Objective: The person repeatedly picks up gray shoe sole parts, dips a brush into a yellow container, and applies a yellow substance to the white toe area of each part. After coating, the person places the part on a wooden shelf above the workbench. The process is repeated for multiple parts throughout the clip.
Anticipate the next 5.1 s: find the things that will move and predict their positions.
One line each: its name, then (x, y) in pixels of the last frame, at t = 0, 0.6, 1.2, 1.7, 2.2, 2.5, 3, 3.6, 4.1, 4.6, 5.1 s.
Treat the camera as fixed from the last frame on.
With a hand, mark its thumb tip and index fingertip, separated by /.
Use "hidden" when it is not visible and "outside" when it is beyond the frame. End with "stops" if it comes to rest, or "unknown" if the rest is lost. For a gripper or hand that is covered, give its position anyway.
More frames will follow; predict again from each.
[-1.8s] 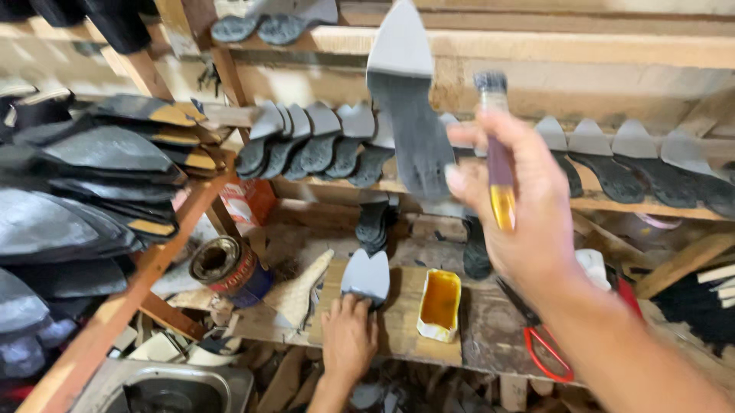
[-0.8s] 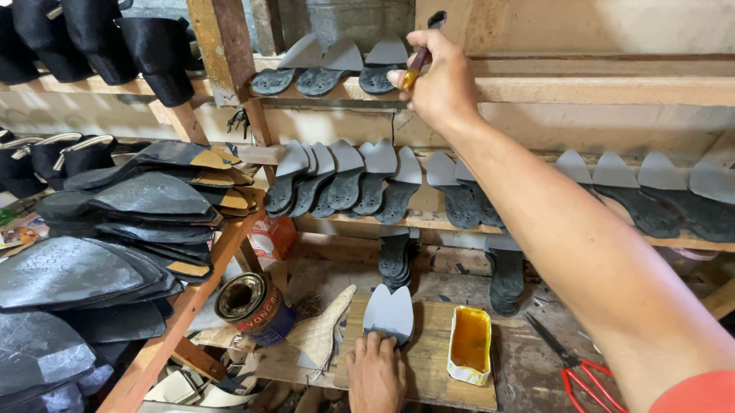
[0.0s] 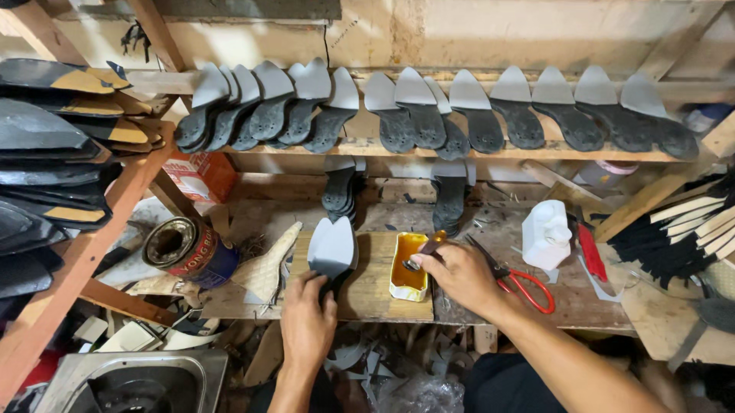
glue brush with purple and yellow handle: (424, 251) (430, 258) (447, 301) (436, 344) (476, 334) (469, 333) (496, 319) (468, 360) (460, 360) (494, 357) (454, 325)
dark gray shoe sole with pale toe: (324, 262) (341, 325) (398, 345) (409, 349) (418, 354) (421, 358) (418, 363) (414, 355) (414, 354) (399, 340) (388, 290)
left hand: (331, 293)/(321, 274) (350, 350)/(339, 331) (395, 374)/(390, 342) (407, 375)/(403, 344) (413, 381)/(407, 347) (417, 388)/(412, 351) (415, 390)/(411, 355) (409, 385)/(407, 353) (412, 385)/(411, 351) (397, 365)/(393, 337) (379, 311)/(375, 286)
right hand: (417, 258)/(423, 259) (421, 268)/(426, 265) (437, 319)/(436, 312) (432, 355)/(440, 342) (454, 334)/(459, 327) (449, 336)/(457, 325) (465, 324)/(469, 313) (454, 361)/(458, 347) (446, 367)/(451, 355) (472, 361)/(478, 345) (436, 358)/(433, 317)

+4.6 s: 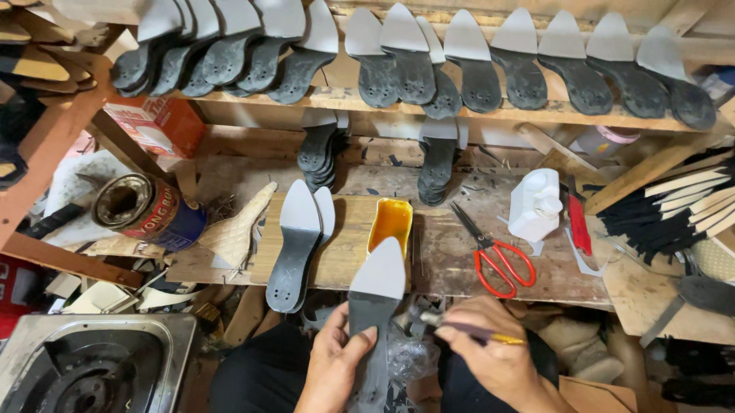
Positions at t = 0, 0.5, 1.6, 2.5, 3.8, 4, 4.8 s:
glue brush with purple and yellow handle: (469, 329) (431, 294) outside (406, 222) (406, 316) (436, 312) (466, 281)
dark gray shoe sole with pale toe: (372, 312) (365, 261) outside hidden hidden hidden hidden
dark gray shoe sole with pale toe: (296, 242) (296, 242) (296, 242) (270, 232) (385, 322) (380, 323) (395, 330)
left hand: (372, 332)/(370, 304) (356, 279)/(353, 253) (332, 254)/(321, 220) (295, 266)/(258, 237) (383, 352)/(382, 322) (382, 348)/(381, 319) (391, 363)/(390, 326)
right hand: (447, 332)/(454, 316) (412, 326)/(411, 286) outside (395, 233)/(404, 230) (400, 328)/(408, 316) (424, 320)/(429, 311) (439, 286)/(445, 273)

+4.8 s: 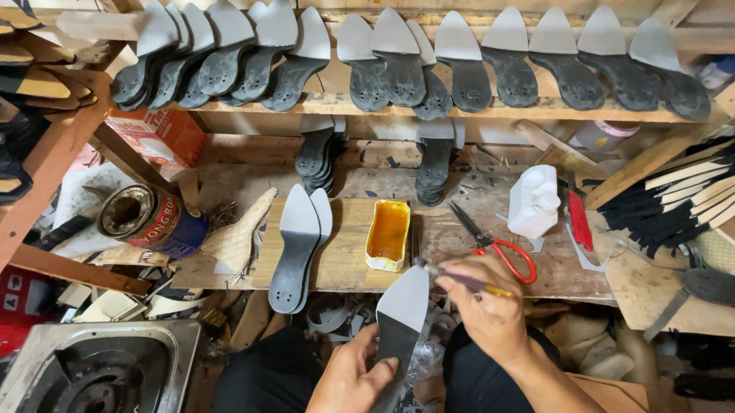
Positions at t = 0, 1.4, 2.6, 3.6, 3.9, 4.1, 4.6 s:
glue brush with purple and yellow handle: (465, 280) (439, 330) outside (416, 218) (406, 224) (401, 232) (429, 228)
dark gray shoe sole with pale toe: (397, 330) (385, 316) outside outside hidden hidden hidden
dark gray shoe sole with pale toe: (295, 245) (295, 245) (295, 245) (283, 235) (253, 238) (285, 280) (337, 325)
left hand: (394, 364)/(393, 327) (388, 344)/(390, 316) (326, 254)/(312, 230) (317, 256)/(307, 240) (296, 265)/(264, 242) (313, 304)/(288, 276) (350, 337)/(346, 320)
right hand: (439, 286)/(444, 272) (431, 330)/(436, 316) outside (404, 224)/(400, 212) (397, 231)/(403, 227) (394, 236)/(400, 233) (422, 229)/(427, 238)

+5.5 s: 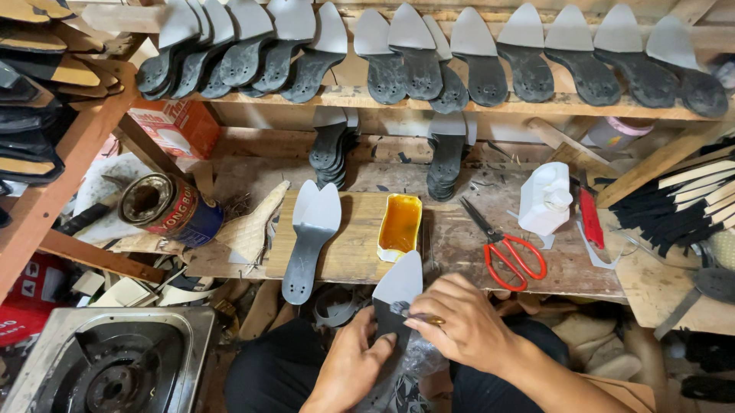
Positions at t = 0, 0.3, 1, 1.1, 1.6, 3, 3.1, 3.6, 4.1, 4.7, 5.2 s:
glue brush with purple and yellow handle: (418, 314) (459, 294) (426, 290) (434, 277) (416, 216) (414, 287) (412, 289) (426, 309) (440, 293) (458, 318) (469, 313)
dark gray shoe sole with pale toe: (393, 315) (377, 313) (393, 319) (392, 317) (366, 308) (388, 313) (388, 315) (381, 314) (397, 324) (395, 321) (394, 319)
left hand: (391, 339)/(382, 314) (380, 330)/(365, 307) (391, 343)/(379, 312) (388, 344)/(373, 313) (368, 334)/(364, 305) (390, 344)/(388, 312) (390, 346)/(389, 314) (383, 341)/(382, 309) (394, 351)/(393, 319) (391, 349)/(394, 320) (389, 347)/(389, 314)
right hand: (410, 326)/(418, 313) (443, 306)/(445, 301) (406, 298)/(413, 286) (415, 281)/(423, 271) (405, 226)/(416, 221) (402, 296)/(404, 290) (404, 296)/(404, 289) (422, 314)/(421, 305) (422, 309)/(426, 297) (442, 322)/(447, 308) (452, 323)/(455, 312)

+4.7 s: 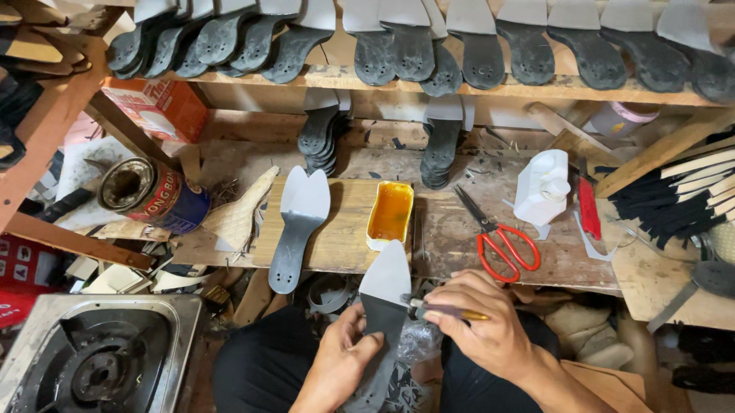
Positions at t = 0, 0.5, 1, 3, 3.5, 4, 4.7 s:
glue brush with purple and yellow handle: (447, 310) (460, 304) (450, 308) hidden hidden hidden (410, 201)
dark gray shoe sole with pale toe: (384, 311) (383, 309) (405, 300) outside hidden hidden hidden
dark gray shoe sole with pale toe: (299, 228) (299, 228) (299, 228) (299, 228) (299, 228) (299, 228) (312, 210)
left hand: (381, 338)/(385, 309) (379, 336)/(380, 303) (396, 325)/(395, 304) (419, 207)/(432, 163) unknown
right hand: (431, 313)/(436, 299) (442, 314)/(445, 303) (423, 329)/(447, 280) unknown

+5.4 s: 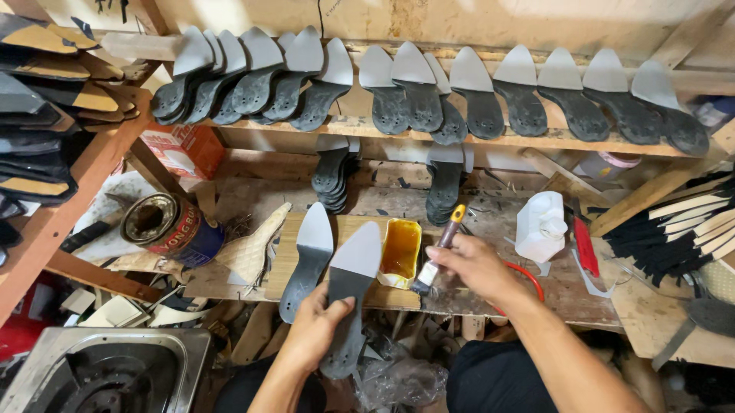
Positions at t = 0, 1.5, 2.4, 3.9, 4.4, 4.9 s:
glue brush with purple and yellow handle: (440, 249) (453, 277) (482, 277) hidden hidden (432, 319)
dark gray shoe sole with pale toe: (349, 290) (387, 318) (391, 320) outside outside outside
left hand: (350, 300)/(355, 286) (389, 336)/(395, 318) (388, 342)/(396, 322) outside outside (314, 230)/(290, 211)
right hand: (429, 250)/(434, 260) (431, 279)/(433, 271) (453, 278)/(460, 267) unknown

